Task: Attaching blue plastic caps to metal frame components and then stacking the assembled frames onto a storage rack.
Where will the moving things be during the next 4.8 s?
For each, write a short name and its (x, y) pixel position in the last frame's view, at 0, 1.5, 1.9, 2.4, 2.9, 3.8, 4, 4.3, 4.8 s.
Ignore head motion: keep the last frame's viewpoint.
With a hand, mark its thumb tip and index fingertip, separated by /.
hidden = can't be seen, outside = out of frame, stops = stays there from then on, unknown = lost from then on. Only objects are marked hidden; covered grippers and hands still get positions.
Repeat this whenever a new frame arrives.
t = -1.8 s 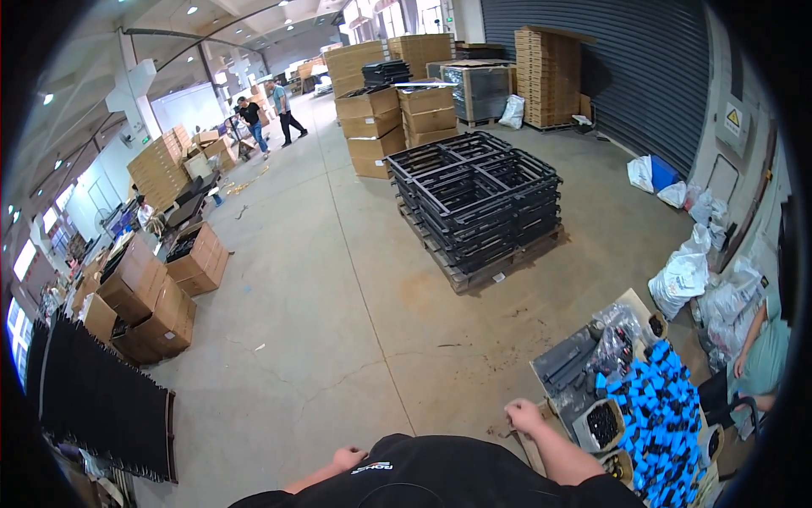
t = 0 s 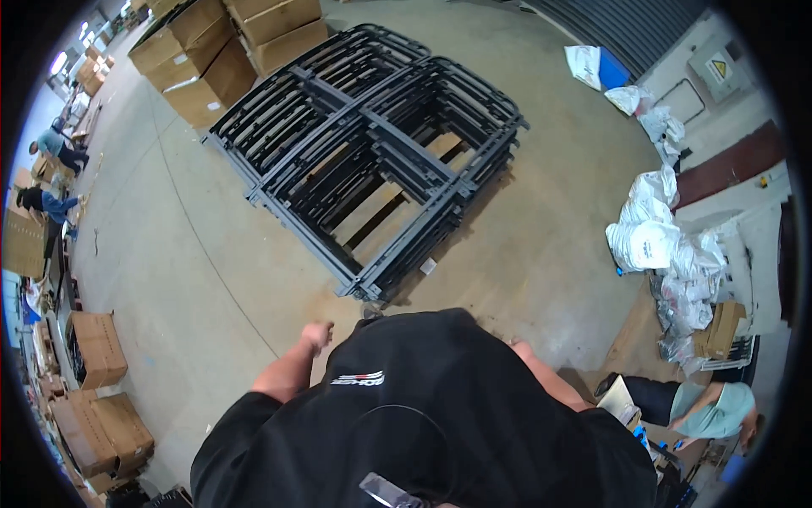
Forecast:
black metal frame: (387, 146) (409, 135) (524, 59) (682, 238) (657, 395) (516, 427) (528, 418) (550, 424) (555, 418)
left hand: (332, 323)/(333, 328) (331, 257)/(335, 268) (328, 226)/(328, 237) (431, 251)/(425, 262) (723, 289)/(709, 312) (621, 477)/(604, 478) (631, 471)/(616, 471) (644, 462)/(626, 458) (433, 339)/(432, 331)
right hand: (505, 345)/(505, 348) (510, 95)/(505, 113) (648, 86)/(622, 80) unknown

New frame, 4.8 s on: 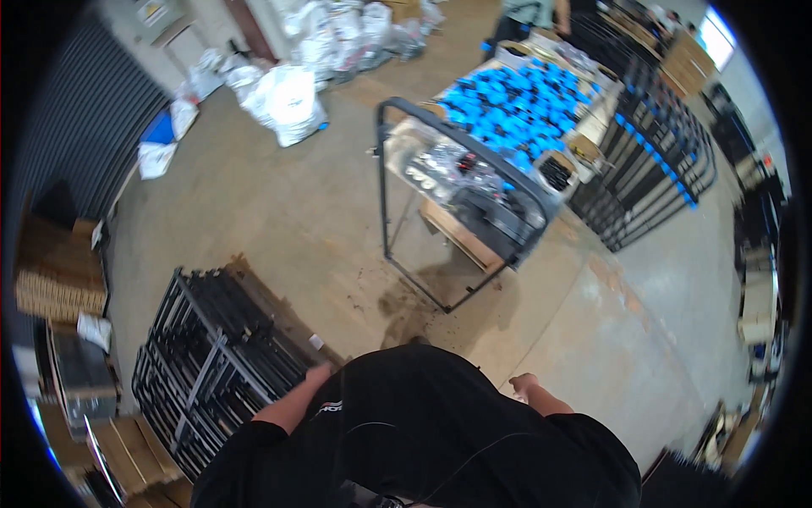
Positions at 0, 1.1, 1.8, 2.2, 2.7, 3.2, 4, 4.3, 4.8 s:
black metal frame: (178, 406) (178, 406) (178, 406) (188, 447) (184, 438) (177, 430) (179, 405) (187, 400) (214, 389)
left hand: (334, 374)/(330, 373) (342, 487)/(349, 485) outside (242, 499)/(246, 496) (198, 480)/(201, 476) outside (252, 489)/(257, 491) (252, 485)/(257, 487) (249, 471)/(253, 473)
right hand: (510, 382)/(513, 391) (278, 346)/(279, 341) (300, 371)/(305, 369) (333, 428)/(341, 418) (175, 426)/(189, 431) (184, 443)/(185, 443) (150, 470)/(148, 460) (154, 482)/(150, 471) (239, 488)/(230, 475)

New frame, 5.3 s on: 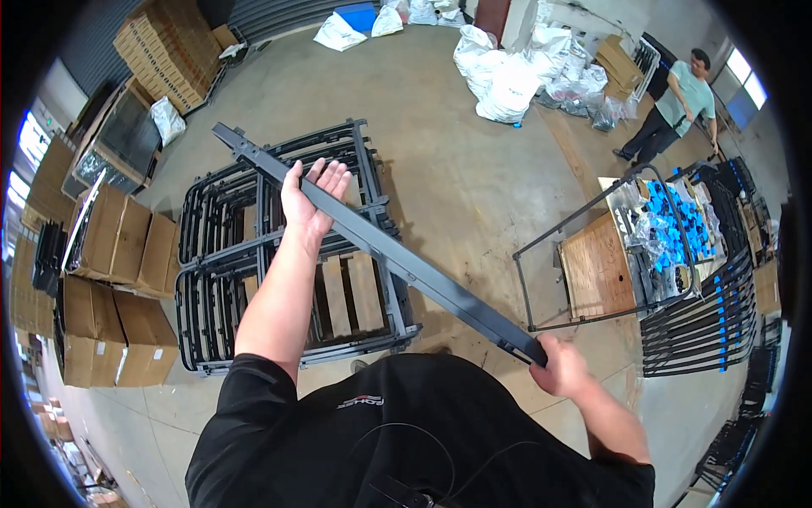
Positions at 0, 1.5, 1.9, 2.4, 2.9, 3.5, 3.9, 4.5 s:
black metal frame: (387, 254) (602, 259) (595, 280) (625, 279) (604, 271) (622, 254) (624, 254) (631, 262)
left hand: (297, 162)/(326, 165) (466, 337)/(463, 339) (442, 341)/(440, 344) (509, 292)/(508, 299) (611, 163)/(602, 160) (634, 163)/(628, 169) (639, 165)/(634, 170) (650, 177)/(646, 183)
right hand: (537, 366)/(543, 346) (670, 264)/(678, 252) (631, 327)/(639, 318) (659, 327)/(663, 317) (659, 323)/(663, 319) (670, 307)/(674, 308) (672, 299)/(674, 302) (682, 303)/(685, 303)

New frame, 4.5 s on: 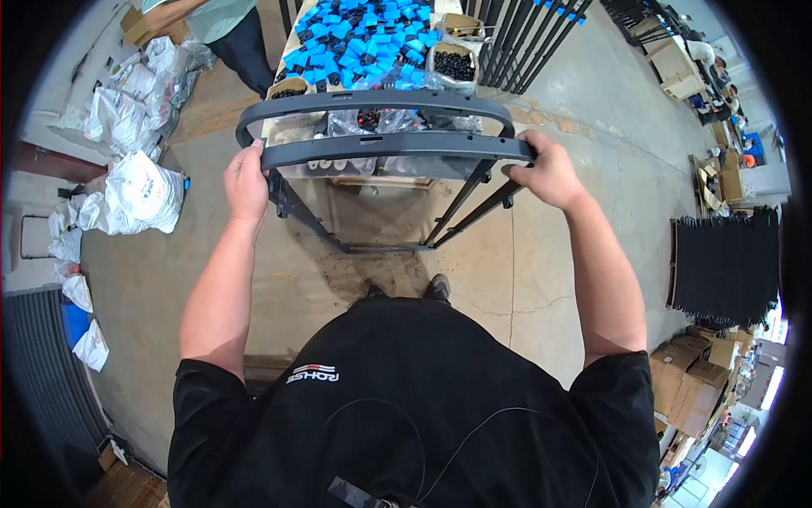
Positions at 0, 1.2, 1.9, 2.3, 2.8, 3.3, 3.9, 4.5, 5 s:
left hand: (254, 144)/(266, 153) (343, 356)/(342, 362) (427, 421)/(431, 419) (457, 444)/(466, 444) (434, 443)/(437, 440) (420, 428)/(429, 422) (390, 435)/(400, 426) (406, 431)/(413, 422) (371, 475)/(373, 468)
right hand: (515, 171)/(517, 157) (524, 320)/(526, 326) (451, 249)/(451, 247) (320, 347)/(322, 342) (274, 416)/(274, 411) (247, 432)/(250, 422) (209, 503)/(209, 497) outside outside

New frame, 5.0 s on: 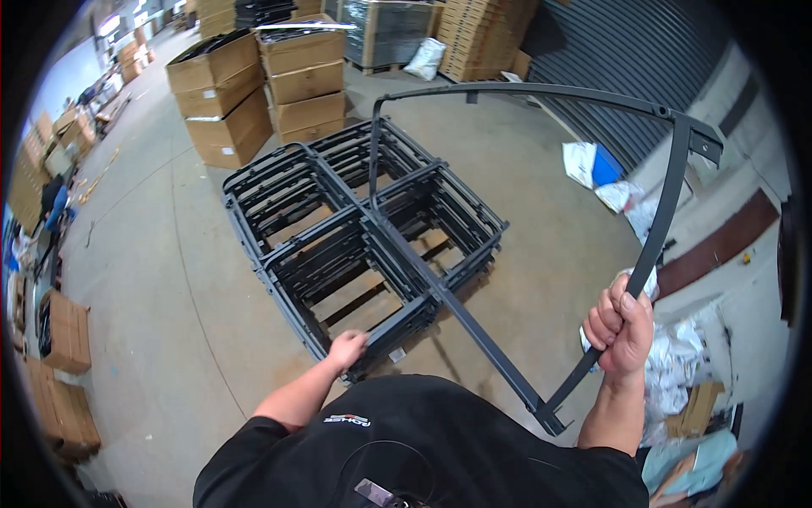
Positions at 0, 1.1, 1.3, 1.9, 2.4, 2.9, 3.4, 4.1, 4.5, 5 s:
black metal frame: (520, 216) (602, 353) (635, 346) outside (518, 507) (520, 475) (520, 490) outside outside outside
left hand: (367, 337)/(368, 344) (514, 316)/(510, 326) (560, 294)/(556, 305) (638, 424)/(631, 417) (565, 432)/(574, 426) (562, 408)/(566, 404) (508, 415)/(508, 404) (471, 382)/(467, 382) (473, 395)/(468, 393) (437, 388)/(429, 382)
right hand: (624, 294)/(621, 307) outside outside outside outside outside outside outside outside outside

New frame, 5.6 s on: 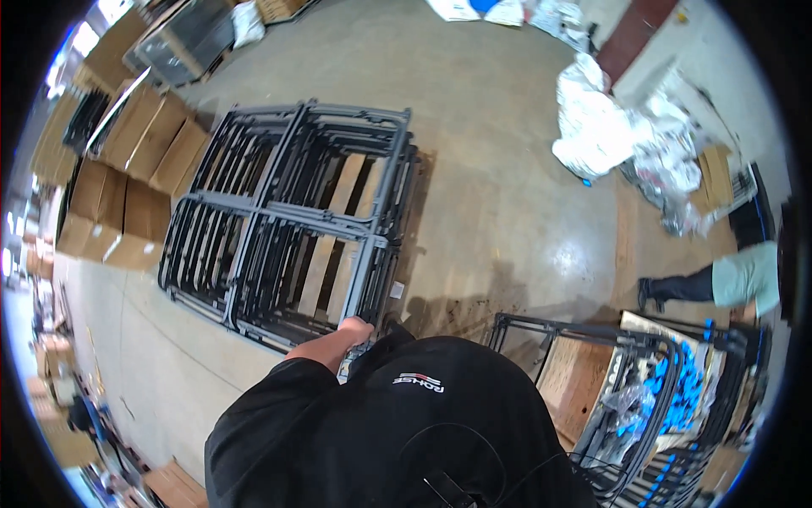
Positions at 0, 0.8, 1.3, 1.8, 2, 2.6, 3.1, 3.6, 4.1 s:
black metal frame: (258, 269) (247, 266) (233, 260) (221, 249) (187, 215) outside (679, 364) (545, 425) (545, 427)
left hand: (371, 329)/(366, 337) (319, 362)/(317, 375) (310, 368)/(315, 375) (315, 352)/(325, 355) (297, 336)/(306, 339) (308, 252)/(309, 256) (431, 329)/(425, 316) (632, 333)/(622, 353) (620, 449)/(613, 453)
right hand: (512, 390)/(514, 392) (385, 235)/(390, 231) (317, 226)/(328, 224) (291, 189)/(307, 184) (300, 169)/(316, 163) unknown

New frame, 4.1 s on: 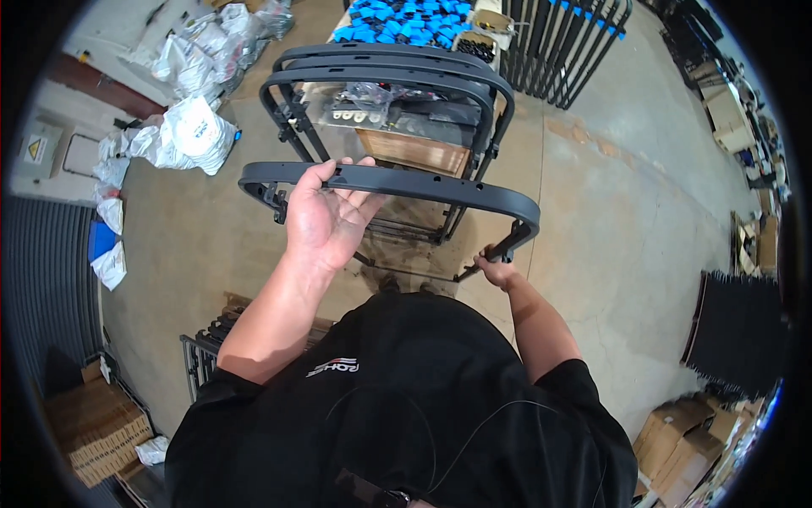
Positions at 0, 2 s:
black metal frame: (393, 222) (415, 194)
left hand: (329, 165)/(349, 165) (377, 404)/(387, 407)
right hand: (476, 259)/(483, 257) (458, 225)/(461, 223)

